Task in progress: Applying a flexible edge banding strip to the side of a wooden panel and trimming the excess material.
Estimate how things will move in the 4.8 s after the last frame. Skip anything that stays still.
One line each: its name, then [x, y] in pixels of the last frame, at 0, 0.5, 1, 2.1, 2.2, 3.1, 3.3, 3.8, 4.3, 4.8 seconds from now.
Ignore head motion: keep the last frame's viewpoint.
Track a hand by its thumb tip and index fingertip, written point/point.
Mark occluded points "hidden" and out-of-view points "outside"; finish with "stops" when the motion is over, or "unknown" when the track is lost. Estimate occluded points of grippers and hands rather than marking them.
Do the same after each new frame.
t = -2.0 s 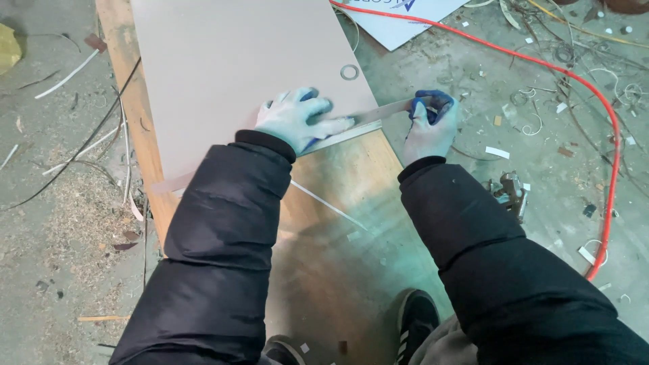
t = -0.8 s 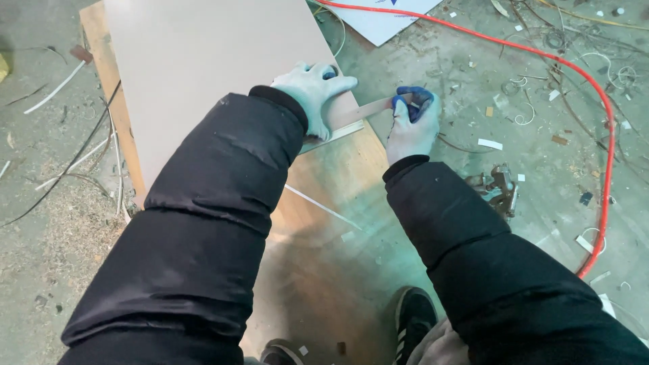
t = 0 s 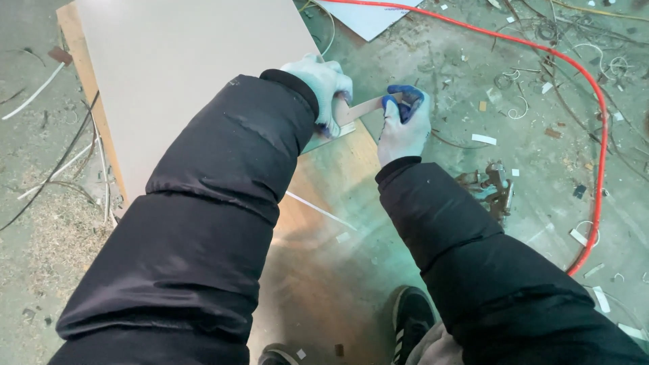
beige edge banding strip: [353, 114] [355, 112] [356, 112] [221, 174] [221, 174] [221, 174] [221, 174] [226, 173] [230, 170] [218, 172]
left hand: [326, 133]/[345, 103] [328, 136]/[344, 107] [327, 135]/[343, 107] outside outside outside/[91, 73] outside [155, 180]/[122, 155] [162, 189]/[149, 169] [164, 191]/[154, 185]
right hand: [392, 99]/[397, 91] [390, 98]/[395, 89] [457, 53]/[438, 77] [398, 70]/[395, 100] [360, 77]/[363, 111] [181, 200]/[196, 98] [223, 145]/[258, 163] [235, 181]/[240, 182] [186, 178]/[182, 159] [181, 186]/[177, 177]

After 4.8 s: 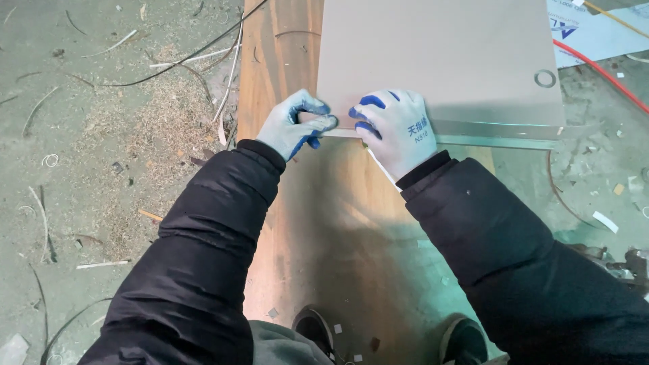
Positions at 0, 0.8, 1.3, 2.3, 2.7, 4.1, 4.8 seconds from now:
beige edge banding strip: [438, 128] [439, 128] [440, 128] [412, 131] [432, 133] [452, 131] [476, 125]
left hand: [334, 122]/[325, 111] [334, 120]/[326, 112] [334, 119]/[327, 110] [287, 85]/[321, 106] [325, 115]/[311, 96] [316, 117]/[302, 109] [476, 128]/[469, 99]
right hand: [355, 124]/[357, 114] [353, 125]/[359, 122] [354, 124]/[360, 121] [374, 147]/[400, 66] [430, 141]/[446, 74] [583, 106]/[634, 41] [547, 122]/[550, 112]

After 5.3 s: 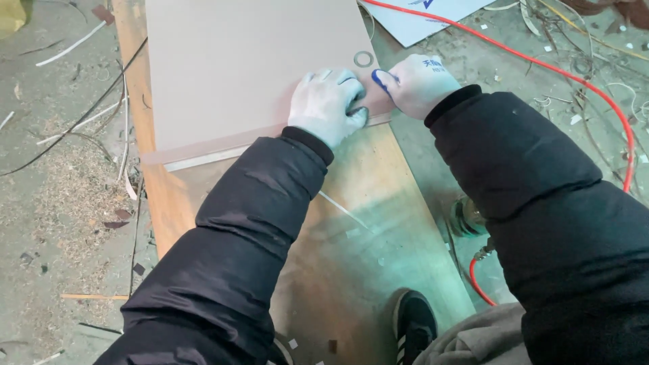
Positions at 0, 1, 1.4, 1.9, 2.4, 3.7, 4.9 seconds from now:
left hand: [357, 107]/[350, 105] [372, 110]/[363, 97] [373, 112]/[359, 99] [389, 87]/[383, 101] [381, 107]/[362, 93] [390, 110]/[376, 86] [146, 100]/[135, 106]
right hand: [377, 71]/[403, 95] [379, 75]/[403, 92] [380, 77]/[403, 92] [380, 80]/[401, 102] [380, 77]/[400, 95] [382, 83]/[401, 98] [336, 73]/[348, 67]

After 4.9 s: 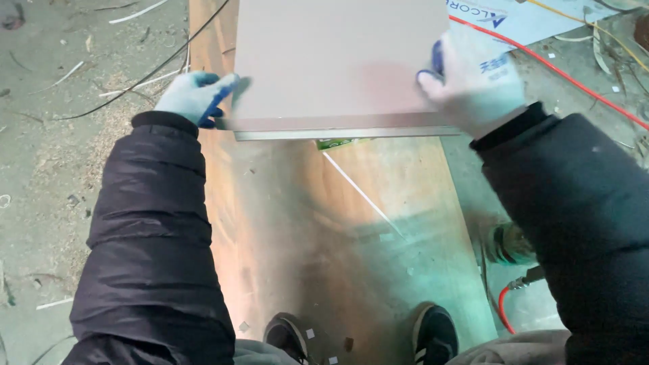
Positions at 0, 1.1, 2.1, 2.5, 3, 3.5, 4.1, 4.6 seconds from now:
beige edge banding strip: [340, 122] [368, 123] [364, 119] [365, 122] [363, 121] [357, 120] stops
left hand: [237, 69]/[220, 74] [264, 97]/[263, 94] [263, 94]/[264, 93] [265, 92]/[264, 91] [264, 93]/[265, 94] [260, 90]/[258, 92] stops
right hand: [426, 73]/[441, 69] [278, 153]/[289, 150] [270, 154]/[276, 151] [260, 151]/[266, 151] [317, 145]/[329, 150] [325, 140]/[338, 144] [362, 135]/[369, 141] [330, 128]/[342, 136]

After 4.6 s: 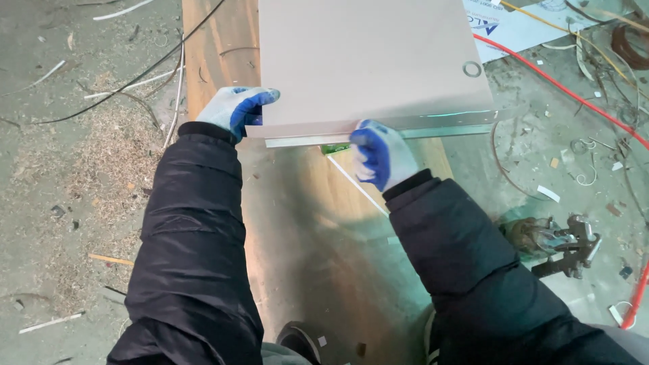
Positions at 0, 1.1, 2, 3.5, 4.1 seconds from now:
beige edge banding strip: [377, 123] [371, 123] [361, 127] [369, 123] [370, 121]
right hand: [353, 136]/[367, 143] [403, 117]/[429, 130] [454, 122]/[476, 141] [441, 123]/[460, 134] [434, 115]/[456, 126]

